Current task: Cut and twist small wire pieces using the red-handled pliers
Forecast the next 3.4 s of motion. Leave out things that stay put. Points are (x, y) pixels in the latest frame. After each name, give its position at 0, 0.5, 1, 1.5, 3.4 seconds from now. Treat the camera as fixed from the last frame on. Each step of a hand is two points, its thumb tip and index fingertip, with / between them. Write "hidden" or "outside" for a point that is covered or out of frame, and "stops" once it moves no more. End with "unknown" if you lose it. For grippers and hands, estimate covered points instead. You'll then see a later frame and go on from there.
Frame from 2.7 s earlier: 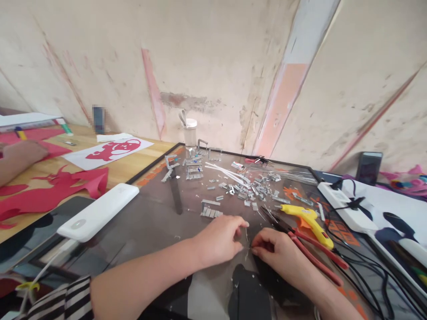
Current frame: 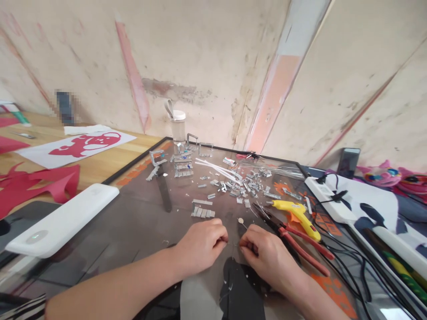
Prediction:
right hand: (250, 247)/(246, 252) (251, 246)/(247, 251) (249, 247)/(244, 251) (254, 233)/(248, 238) unknown

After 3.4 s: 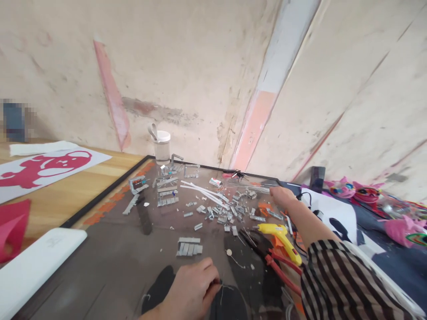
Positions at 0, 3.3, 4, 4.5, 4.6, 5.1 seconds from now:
long thin silver wire: hidden (246, 183) (262, 213) (238, 243) (235, 263) (219, 223)
left hand: (212, 282)/(215, 286) (210, 279)/(215, 284) (235, 273)/(234, 269) (211, 309)/(207, 310) outside (205, 291)/(203, 291)

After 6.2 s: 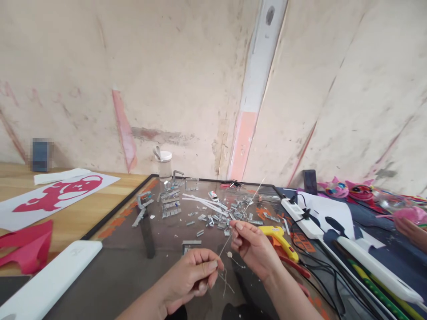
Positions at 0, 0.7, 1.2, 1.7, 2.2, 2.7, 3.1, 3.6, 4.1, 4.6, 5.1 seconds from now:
long thin silver wire: (242, 216) (248, 228) (247, 231) (247, 235) (258, 243) (247, 239) (241, 242) (235, 222) (237, 225) stops
left hand: (220, 262)/(222, 270) (221, 272)/(221, 279) (219, 276)/(220, 283) (221, 277)/(222, 284) (220, 289)/(222, 296) (221, 281)/(221, 288) (221, 279)/(222, 285) (219, 265)/(223, 268) (220, 268)/(224, 272) (222, 271)/(225, 276) (222, 268)/(225, 273)
right hand: (238, 225)/(233, 223) (260, 212)/(257, 209) (261, 212)/(258, 209) (264, 212)/(262, 209) (288, 207)/(289, 209) (266, 210)/(263, 212) (297, 207)/(295, 215) (252, 240)/(248, 238) (245, 231)/(243, 235) (242, 241)/(240, 246) (239, 230)/(235, 228)

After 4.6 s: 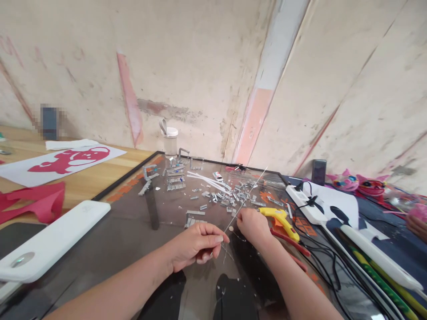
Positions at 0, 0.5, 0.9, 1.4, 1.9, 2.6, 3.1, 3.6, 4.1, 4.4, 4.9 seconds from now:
long thin silver wire: (246, 200) (242, 199) (241, 201) (246, 210) (245, 204) (235, 206) (234, 201) (233, 201) (223, 190) (225, 184) (228, 173)
short bent wire piece: (239, 237) (239, 237) (239, 237) (239, 237) (239, 237) (238, 236) (238, 225) (238, 222) (227, 233) (231, 223) (232, 223)
right hand: (243, 218)/(241, 222) (242, 207)/(237, 205) (235, 211)/(230, 214) (245, 210)/(246, 216) (238, 212)/(239, 219) (246, 236)/(243, 241) (240, 229)/(241, 234) (238, 225)/(239, 227) (229, 246)/(229, 247) (233, 232)/(235, 233) (233, 225)/(237, 229)

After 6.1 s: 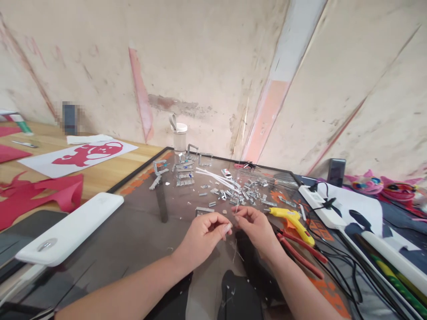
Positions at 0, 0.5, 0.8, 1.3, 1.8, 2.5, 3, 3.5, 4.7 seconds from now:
long thin silver wire: (240, 164) (231, 191) (230, 191) (226, 192) (229, 193) (230, 193) (227, 192) (229, 190) (235, 193)
short bent wire piece: (236, 212) (236, 226) (234, 230) (232, 239) (233, 235) (232, 235) (231, 236) (232, 235) hidden
left hand: (230, 225)/(231, 232) (236, 231)/(236, 240) (236, 230)/(235, 235) (234, 228)/(233, 234) (235, 230)/(235, 232) (235, 230)/(234, 234) (234, 229)/(233, 232) (236, 231)/(233, 234) (237, 233)/(235, 235)
right hand: (234, 216)/(237, 220) (238, 230)/(242, 237) (236, 238)/(240, 244) (236, 251)/(232, 255) (232, 250)/(232, 258) (233, 242)/(233, 250) (234, 250)/(230, 259) (230, 244)/(229, 256) (228, 257)/(227, 265)

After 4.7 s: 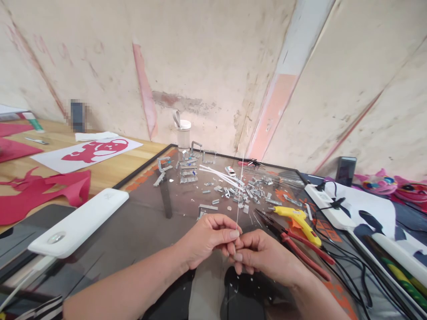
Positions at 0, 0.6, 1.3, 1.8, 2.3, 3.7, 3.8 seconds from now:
long thin silver wire: (240, 191) (241, 182) (230, 192) (224, 188) (225, 188) (254, 199) (255, 195)
left hand: (241, 232)/(239, 233) (241, 231)/(239, 233) (235, 223)/(235, 223) (231, 220)/(231, 220) (231, 221)/(232, 222) (239, 236)/(239, 238) (238, 235)/(238, 237)
right hand: (232, 256)/(231, 264) (230, 247)/(230, 260) (234, 243)/(231, 251) (233, 248)/(231, 248) (233, 245)/(230, 248) (306, 257)/(291, 231) (305, 256)/(290, 228)

